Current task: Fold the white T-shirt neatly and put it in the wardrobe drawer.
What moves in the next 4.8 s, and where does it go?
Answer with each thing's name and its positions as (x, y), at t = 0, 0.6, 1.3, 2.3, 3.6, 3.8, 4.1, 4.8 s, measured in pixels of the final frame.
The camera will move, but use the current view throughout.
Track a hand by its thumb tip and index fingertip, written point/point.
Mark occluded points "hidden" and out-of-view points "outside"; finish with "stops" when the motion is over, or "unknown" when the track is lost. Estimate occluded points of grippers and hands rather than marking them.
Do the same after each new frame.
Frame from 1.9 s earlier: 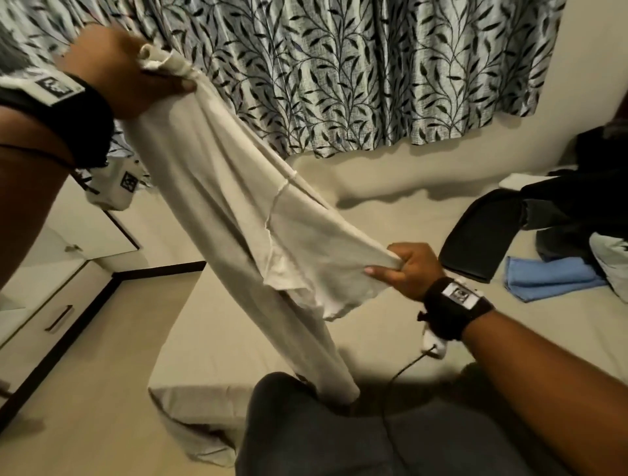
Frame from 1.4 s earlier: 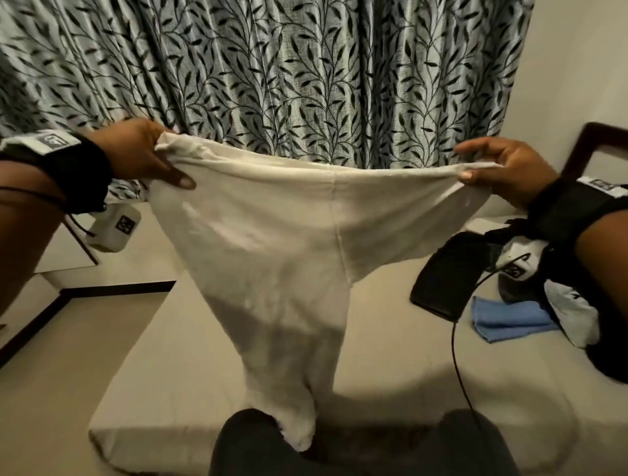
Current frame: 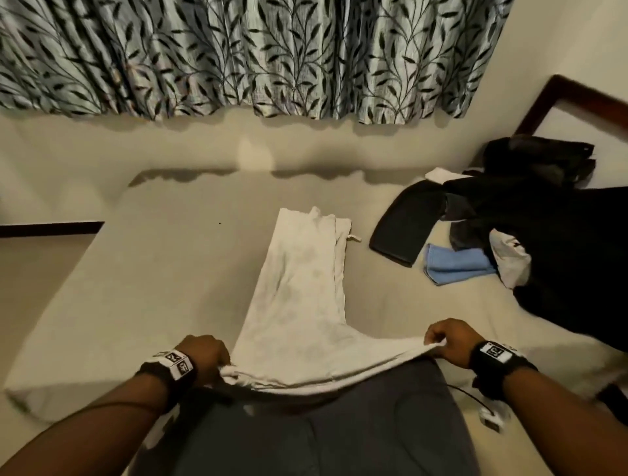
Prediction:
white T-shirt: (299, 314) (291, 298) (302, 286) (298, 278) (303, 301) (302, 299) (303, 299) (307, 270)
left hand: (231, 380)/(226, 370) (233, 395)/(236, 392) (263, 349)/(266, 334) (292, 290)/(286, 290) (239, 362)/(232, 371) (238, 362)/(232, 372) (236, 350)/(232, 364) (256, 281)/(285, 288)
right hand: (431, 358)/(430, 353) (302, 273)/(288, 260) (327, 312)/(341, 307) (338, 234)/(351, 231) (349, 328)/(354, 336) (329, 323)/(342, 327) (334, 326)/(351, 322) (336, 310)/(344, 303)

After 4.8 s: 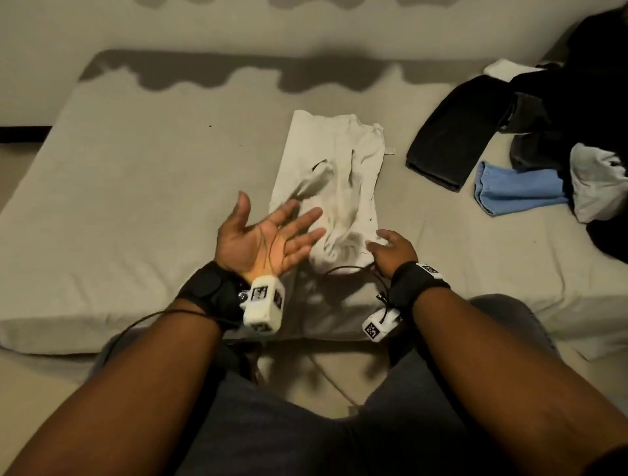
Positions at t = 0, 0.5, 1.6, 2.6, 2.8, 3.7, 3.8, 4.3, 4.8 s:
white T-shirt: (332, 186) (329, 190) (336, 213) (330, 205) (332, 207) (335, 225) (333, 225) (335, 224) (333, 219)
left hand: (259, 196)/(302, 210) (302, 247)/(286, 235) (307, 251)/(309, 252) (308, 250)/(276, 208) (305, 267)/(278, 224) (301, 244)/(285, 240) (302, 223)/(292, 217) (293, 213)/(285, 207) (329, 271)/(315, 223)
right hand: (365, 242)/(373, 233) (342, 264)/(352, 259) (377, 255)/(366, 242) (362, 212)/(365, 209) (365, 235)/(379, 232) (372, 249)/(386, 251) (362, 237)/(371, 231) (361, 221)/(369, 224) (332, 274)/(331, 226)

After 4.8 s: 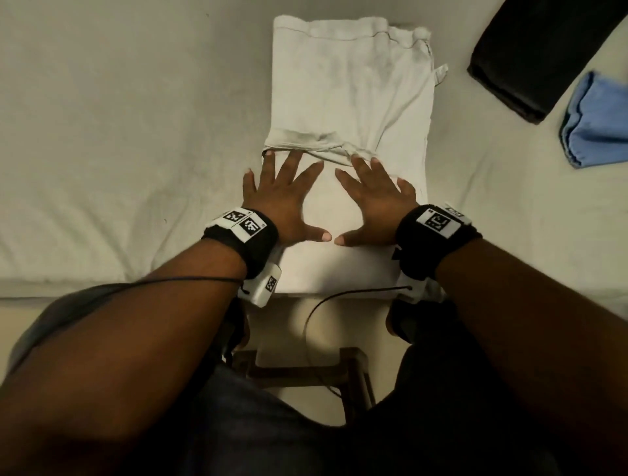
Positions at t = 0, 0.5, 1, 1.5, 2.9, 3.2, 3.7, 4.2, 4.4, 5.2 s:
white T-shirt: (345, 152) (345, 152) (346, 153) (350, 191) (348, 189) (345, 196) (336, 217) stops
left hand: (331, 239)/(317, 164) (321, 319)/(335, 238) (285, 272)/(281, 257) (274, 242)/(263, 235) (275, 267)/(262, 278) (256, 266)/(242, 282) (270, 254)/(242, 269) (258, 220)/(248, 233) (253, 215)/(243, 229) (248, 144)/(249, 163)
right hand: (336, 242)/(340, 170) (362, 302)/(364, 218) (429, 279)/(411, 255) (436, 243)/(435, 237) (411, 252)/(430, 238) (439, 258)/(455, 240) (404, 267)/(422, 260) (423, 227)/(432, 243) (433, 222)/(435, 235) (438, 158)/(439, 172)

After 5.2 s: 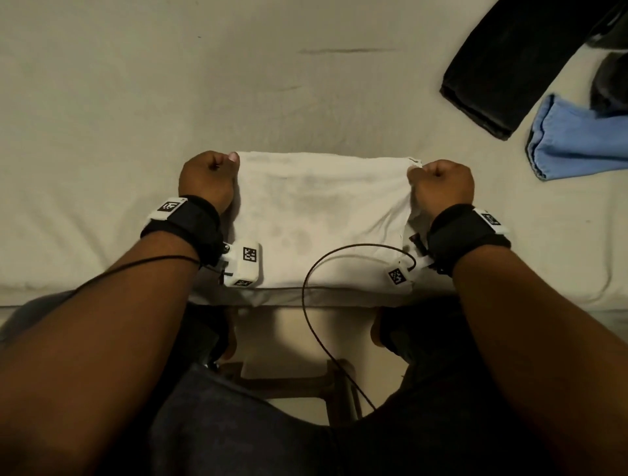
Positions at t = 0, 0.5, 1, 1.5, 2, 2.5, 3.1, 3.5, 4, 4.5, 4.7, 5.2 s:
left hand: (234, 154)/(235, 172) (324, 249)/(300, 169) (335, 288)/(323, 190) (278, 297)/(276, 227) (250, 279)/(259, 235) (214, 200)/(213, 197) (268, 210)/(245, 188) (261, 249)/(232, 245) (241, 264)/(231, 283) (230, 272)/(221, 290) (235, 277)/(222, 296) (234, 224)/(230, 215)
right hand: (412, 169)/(414, 182) (317, 236)/(352, 164) (315, 251)/(334, 183) (328, 299)/(361, 225) (373, 288)/(363, 238) (415, 220)/(424, 231) (373, 198)/(400, 168) (363, 251)/(396, 208) (397, 279)/(406, 285) (403, 292)/(413, 295) (401, 291)/(414, 295) (400, 228)/(407, 225)

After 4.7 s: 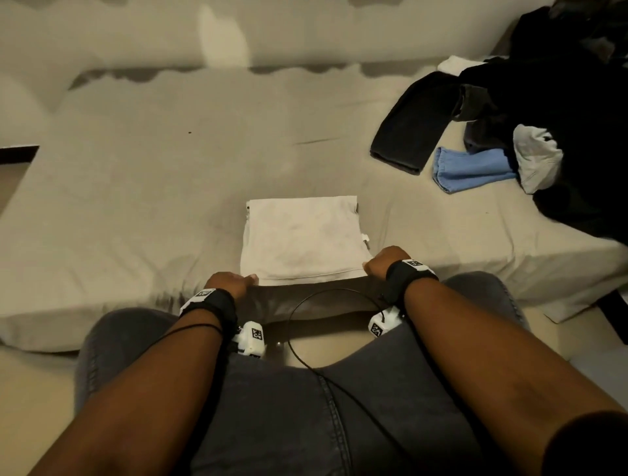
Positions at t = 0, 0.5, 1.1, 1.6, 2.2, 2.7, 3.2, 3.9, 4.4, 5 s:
white T-shirt: (304, 239) (305, 238) (306, 239) (306, 241) (305, 241) (305, 241) (305, 241) (306, 243) (284, 157) (1, 2)
left hand: (253, 274)/(245, 293) (250, 240)/(246, 239) (251, 231)/(250, 243) (258, 210)/(252, 228) (313, 245)/(307, 211) (299, 234)/(267, 201) (273, 292)/(250, 245) (280, 232)/(263, 237) (240, 134)/(223, 134) outside
right hand: (366, 266)/(377, 269) (357, 227)/(363, 228) (358, 232)/(364, 239) (349, 212)/(355, 224) (303, 238)/(306, 205) (313, 231)/(337, 192) (331, 294)/(339, 230) (329, 234)/(343, 238) (326, 141)/(334, 126) outside

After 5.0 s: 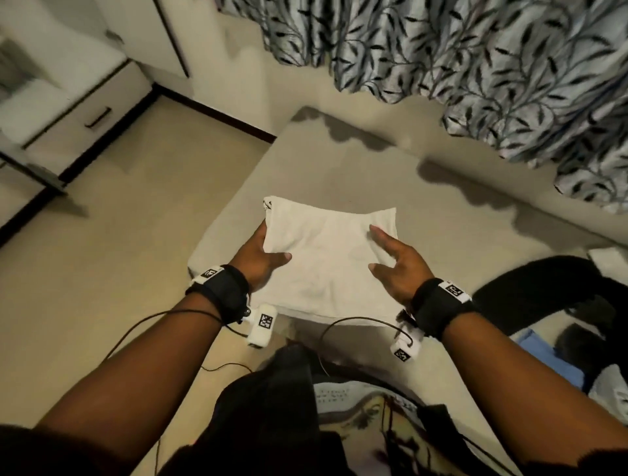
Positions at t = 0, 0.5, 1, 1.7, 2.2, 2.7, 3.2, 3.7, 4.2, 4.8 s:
white T-shirt: (328, 263) (254, 253) (112, 216) outside outside outside outside outside outside outside
left hand: (295, 259)/(286, 218) (210, 265)/(197, 228) (55, 228)/(40, 195) outside outside outside outside outside outside outside
right hand: (370, 266)/(369, 227) (299, 241)/(288, 220) (169, 196)/(153, 177) outside outside outside outside outside outside outside

